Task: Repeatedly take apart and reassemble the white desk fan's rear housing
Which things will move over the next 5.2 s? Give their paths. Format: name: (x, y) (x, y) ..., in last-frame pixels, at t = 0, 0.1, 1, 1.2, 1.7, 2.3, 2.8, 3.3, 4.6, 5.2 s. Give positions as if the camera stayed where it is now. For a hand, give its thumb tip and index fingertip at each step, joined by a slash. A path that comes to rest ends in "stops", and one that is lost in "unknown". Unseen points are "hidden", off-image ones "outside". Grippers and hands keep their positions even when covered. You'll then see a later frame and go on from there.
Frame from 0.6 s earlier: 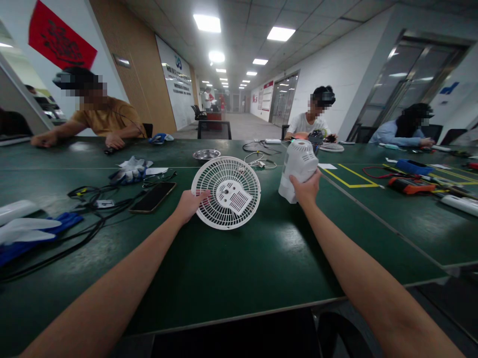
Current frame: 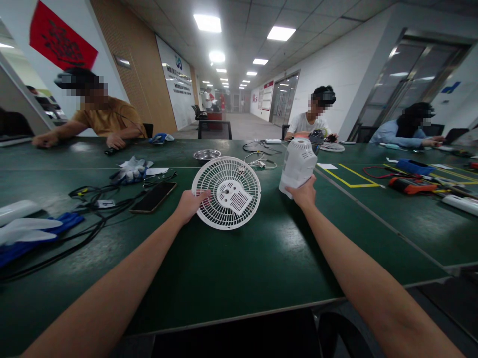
white vented motor housing cover: (301, 160) (300, 160) (302, 161) (302, 160) (304, 161) (305, 161) (305, 155) (265, 173) (268, 187) (268, 187)
right hand: (287, 188)/(309, 175) (287, 188)/(309, 174) (297, 180)/(312, 171) (297, 178)/(317, 165) (301, 174)/(323, 163) (298, 172)/(320, 160) (299, 171)/(321, 157) (269, 187)/(278, 171) (296, 177)/(317, 166) (295, 174)/(311, 162)

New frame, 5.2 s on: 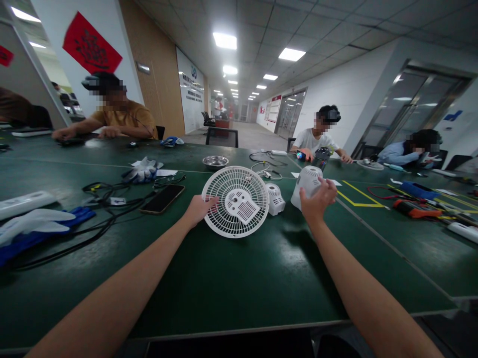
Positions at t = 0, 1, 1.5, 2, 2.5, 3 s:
white round fan grille with motor: (235, 202) (235, 201) (236, 202) (239, 200) (242, 207) (234, 218)
left hand: (220, 198)/(219, 201) (218, 197)/(218, 202) (218, 195)/(218, 202) (218, 192)/(219, 194) (211, 193)/(220, 199) (218, 199)/(221, 200)
right hand: (302, 189)/(318, 178) (272, 202)/(279, 188) (260, 204)/(255, 208) (263, 201)/(254, 200) (262, 205)/(270, 204) (250, 219)/(258, 208)

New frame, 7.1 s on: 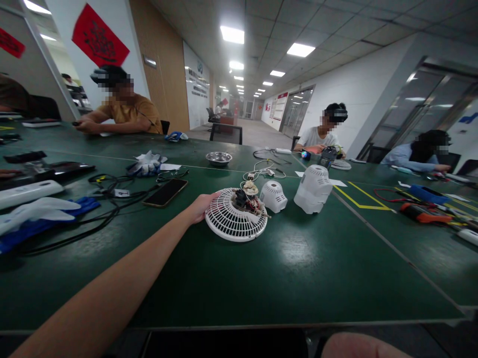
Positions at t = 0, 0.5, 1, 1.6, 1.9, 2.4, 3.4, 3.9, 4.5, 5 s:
white round fan grille with motor: (237, 214) (236, 214) (236, 214) (236, 214) (237, 214) (238, 219) (232, 230) (233, 230) (233, 230) (237, 227)
white vented motor housing cover: (273, 196) (273, 196) (273, 196) (272, 194) (274, 191) (253, 188) (246, 202) stops
left hand: (220, 195)/(225, 196) (220, 195)/(225, 196) (221, 195)/(225, 196) (220, 194)/(224, 197) (221, 193)/(224, 197) (234, 207)/(235, 193) (238, 215)/(235, 204) (239, 215)/(237, 204) (236, 218)/(235, 202) (242, 227)/(236, 178)

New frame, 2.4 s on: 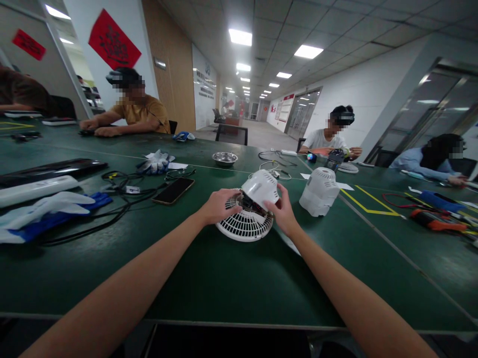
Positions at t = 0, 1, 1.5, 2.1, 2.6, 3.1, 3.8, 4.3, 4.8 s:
white round fan grille with motor: (244, 219) (239, 229) (239, 230) (239, 230) (244, 227) stops
white vented motor housing cover: (261, 189) (254, 202) stops
left hand: (241, 207)/(241, 194) (245, 215)/(242, 204) (245, 215)/(244, 204) (243, 218)/(241, 202) (248, 227)/(244, 179) (248, 225)/(249, 186) (247, 225)/(249, 187) (251, 226)/(252, 187) (251, 217)/(251, 185)
right hand: (266, 201)/(274, 185) (258, 215)/(263, 190) (258, 216)/(263, 190) (257, 217)/(263, 189) (261, 224)/(263, 190) (260, 226)/(260, 190) (261, 225)/(260, 191) (249, 221)/(261, 188) (251, 217)/(260, 186)

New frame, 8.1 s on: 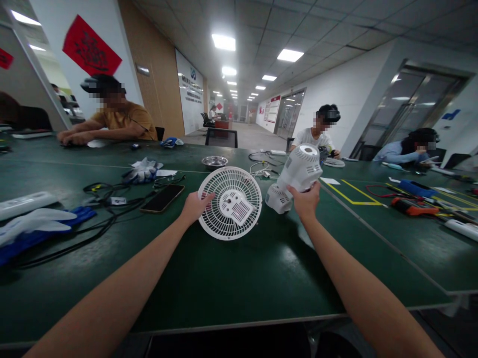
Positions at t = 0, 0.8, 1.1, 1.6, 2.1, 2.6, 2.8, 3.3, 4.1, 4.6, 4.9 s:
white vented motor housing cover: (279, 199) (276, 200) (276, 201) (276, 201) (292, 199) (293, 201) (294, 202) (296, 201) (300, 205) stops
white vented motor housing cover: (305, 165) (289, 174) (289, 173) (290, 174) (308, 171) (310, 175) (311, 175) (315, 174) (272, 185) (260, 197) (263, 195)
stack of white housing covers: (291, 180) (281, 191) (280, 191) (280, 191) (297, 189) (297, 191) (297, 192) (301, 192) (307, 187) stops
right hand: (288, 187)/(308, 179) (279, 191)/(293, 187) (281, 189)/(293, 188) (278, 194)/(292, 189) (295, 189)/(313, 186) (299, 187)/(319, 182) (304, 184)/(323, 178) (308, 183)/(329, 177) (270, 197)/(284, 187) (262, 205)/(270, 198) (260, 212)/(262, 214)

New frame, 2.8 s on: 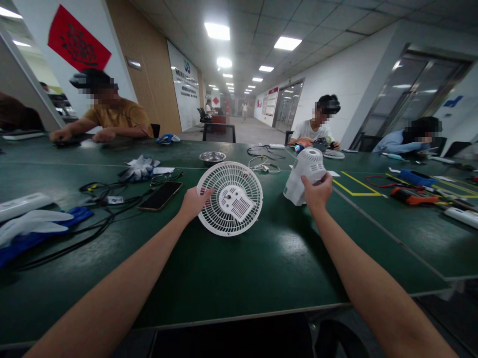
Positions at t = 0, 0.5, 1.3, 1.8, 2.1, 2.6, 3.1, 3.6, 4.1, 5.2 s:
white vented motor housing cover: (311, 167) (316, 167) (271, 179) (260, 191) (262, 189) (262, 189) (262, 189) (262, 189) (262, 189) (268, 187)
stack of white housing covers: (297, 185) (301, 185) (307, 180) stops
right hand: (304, 177)/(324, 170) (308, 175)/(330, 169) (270, 191)/(284, 180) (261, 199)/(270, 192) (259, 206)/(262, 208) (257, 210)/(260, 212) (258, 209)/(259, 210) (257, 207)/(258, 202) (257, 206)/(255, 193) (268, 195)/(268, 182)

